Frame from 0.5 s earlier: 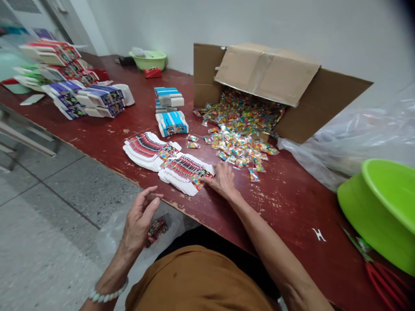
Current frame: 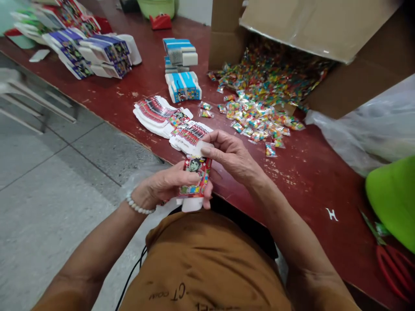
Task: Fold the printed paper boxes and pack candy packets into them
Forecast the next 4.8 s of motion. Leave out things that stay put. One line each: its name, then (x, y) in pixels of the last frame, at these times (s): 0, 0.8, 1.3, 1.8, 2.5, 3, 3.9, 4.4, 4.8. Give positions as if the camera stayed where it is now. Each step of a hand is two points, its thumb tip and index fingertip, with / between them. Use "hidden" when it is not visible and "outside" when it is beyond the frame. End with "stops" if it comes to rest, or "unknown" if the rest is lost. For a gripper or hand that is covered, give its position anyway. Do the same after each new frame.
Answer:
red printed paper box: (195, 178) (198, 170) (195, 182) (192, 180) (205, 193) (179, 211) (195, 188) (197, 190) (192, 189)
small clear candy packet: (270, 149) (270, 149) (270, 149) (270, 149) (270, 149) (251, 148) hidden hidden hidden
left hand: (202, 178)/(209, 181) (206, 170)/(186, 149) (202, 164)/(195, 158) (193, 154)/(205, 174) (213, 183)/(212, 174) (179, 221)/(181, 214) (201, 168)/(208, 166) (195, 154)/(212, 160) (199, 160)/(209, 165)
right hand: (201, 146)/(204, 144) (203, 157)/(206, 144) (201, 161)/(204, 153) (198, 160)/(200, 164) (225, 153)/(223, 146) (251, 147)/(252, 150) (204, 170)/(203, 158) (201, 172)/(201, 177) (195, 186)/(194, 183)

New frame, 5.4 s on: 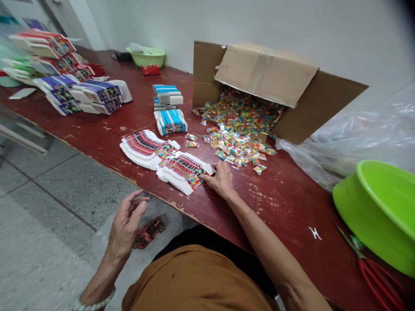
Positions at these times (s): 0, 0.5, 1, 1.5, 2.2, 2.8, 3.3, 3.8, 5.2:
red printed paper box: (198, 178) (192, 226) (193, 213) (195, 218) (191, 217) (195, 216) (198, 228) (170, 255) (189, 227)
left hand: (146, 200)/(143, 191) (201, 226)/(210, 233) (210, 213)/(205, 206) (194, 202)/(190, 195) (190, 193)/(200, 210) (192, 196)/(203, 215) (200, 217)/(202, 212) (175, 256)/(173, 249) (194, 206)/(196, 193)
right hand: (200, 174)/(209, 168) (196, 192)/(196, 191) (195, 199)/(195, 200) (199, 194)/(202, 198) (193, 197)/(196, 199) (196, 198)/(199, 201) (238, 169)/(236, 166) (251, 167)/(253, 168) (196, 211)/(198, 208)

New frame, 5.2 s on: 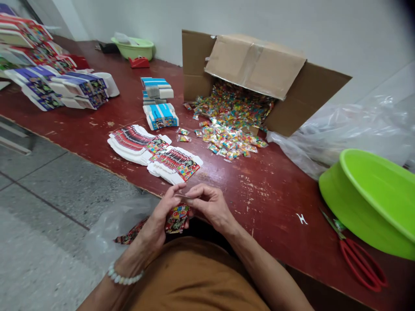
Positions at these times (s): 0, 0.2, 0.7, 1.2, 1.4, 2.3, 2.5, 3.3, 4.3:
red printed paper box: (178, 218) (177, 220) (178, 223) (173, 221) (165, 219) hidden hidden hidden hidden
red printed paper box: (189, 169) (189, 169) (189, 169) (189, 169) (189, 169) (180, 209) (181, 211) (181, 201) (172, 212)
left hand: (184, 198)/(187, 186) (179, 191)/(190, 188) (180, 188)/(192, 191) (178, 195)/(186, 188) (168, 195)/(173, 189) (186, 207)/(199, 211) (193, 212)/(201, 215) (185, 201)/(165, 178) (170, 186)/(184, 196)
right hand: (185, 202)/(187, 200) (184, 202)/(187, 204) (179, 207)/(182, 208) (173, 213)/(171, 207) (169, 201)/(168, 197) (186, 179)/(188, 179) (185, 181)/(184, 180) (186, 188)/(191, 172) unknown

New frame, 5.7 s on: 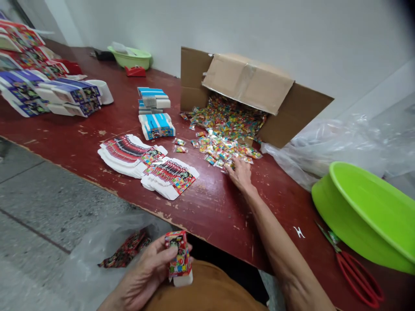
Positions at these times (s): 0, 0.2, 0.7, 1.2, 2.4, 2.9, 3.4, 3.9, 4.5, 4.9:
red printed paper box: (178, 255) (151, 279) (173, 242) (174, 243) (164, 241) hidden hidden hidden hidden hidden
red printed paper box: (184, 181) (184, 181) (184, 181) (184, 181) (184, 181) (186, 181) (173, 236) (168, 230) (179, 227) (175, 239)
small clear candy packet: (228, 165) (225, 171) (185, 207) hidden hidden hidden hidden hidden hidden hidden
left hand: (179, 243)/(181, 237) (153, 286)/(155, 268) (188, 237)/(184, 214) (177, 212)/(181, 200) (169, 209)/(175, 204) (145, 214)/(141, 203) (177, 234)/(195, 231) (186, 223)/(187, 223) (179, 220)/(171, 203) (179, 213)/(168, 204)
right hand: (225, 166)/(226, 160) (222, 175)/(224, 170) (186, 208)/(189, 205) (183, 216)/(184, 203) (169, 241)/(171, 209) (187, 178)/(197, 172) (179, 201)/(179, 199) (173, 218)/(170, 217) (180, 209)/(180, 201) (177, 212)/(179, 204)

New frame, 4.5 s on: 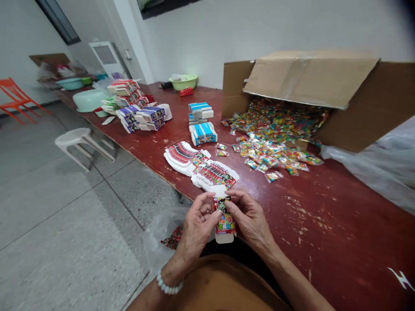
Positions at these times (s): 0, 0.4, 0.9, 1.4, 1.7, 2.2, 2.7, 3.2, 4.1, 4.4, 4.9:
red printed paper box: (224, 218) (223, 226) (223, 219) (224, 222) (226, 224) (225, 219) (224, 219) (226, 220) (227, 225) (228, 223) (230, 228)
left hand: (225, 211)/(217, 197) (225, 205)/(214, 197) (220, 196)/(230, 210) (221, 200)/(230, 200) (223, 202)/(235, 205) (218, 198)/(232, 202) (215, 199)/(230, 198) (219, 203)/(229, 199) (221, 207)/(231, 200) (223, 204)/(230, 196) (226, 210)/(235, 203)
right hand: (225, 202)/(224, 196) (224, 203)/(224, 198) (223, 202)/(223, 201) (226, 204)/(227, 207) (229, 208)/(229, 211) (233, 196)/(228, 198) (231, 205)/(233, 195) (236, 194)/(228, 205) (236, 216)/(232, 213) (237, 213)/(232, 208) (239, 221)/(235, 217)

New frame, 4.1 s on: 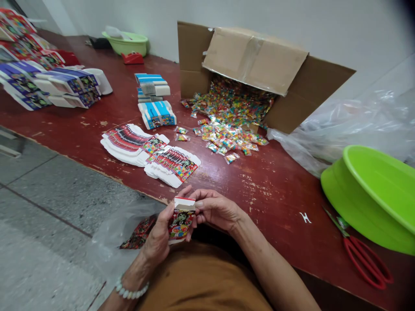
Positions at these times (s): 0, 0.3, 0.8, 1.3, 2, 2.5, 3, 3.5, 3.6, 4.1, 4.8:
red printed paper box: (182, 220) (181, 219) (183, 222) (187, 233) (188, 226) (188, 225) (188, 227) (187, 227) (185, 226) (183, 237) (186, 220)
small clear candy packet: (231, 157) (231, 157) (231, 157) (231, 157) (231, 157) (231, 157) (231, 157) (231, 157) (231, 157) (229, 157) (193, 201)
left hand: (177, 200)/(191, 188) (178, 197)/(189, 185) (182, 202)/(195, 191) (186, 208)/(192, 192) (183, 204)/(191, 189) (185, 202)/(192, 191) (186, 200)/(196, 193) (185, 200)/(193, 191) (184, 198)/(192, 190) (187, 223)/(187, 217) (198, 222)/(193, 212)
right hand: (193, 207)/(190, 204) (193, 203)/(189, 199) (196, 212)/(193, 207) (195, 202)/(191, 195) (200, 210)/(191, 203) (193, 206)/(191, 204) (190, 209)/(187, 208) (189, 204)/(191, 208) (189, 208)/(189, 213) (222, 162)/(224, 152) (193, 192)/(196, 189)

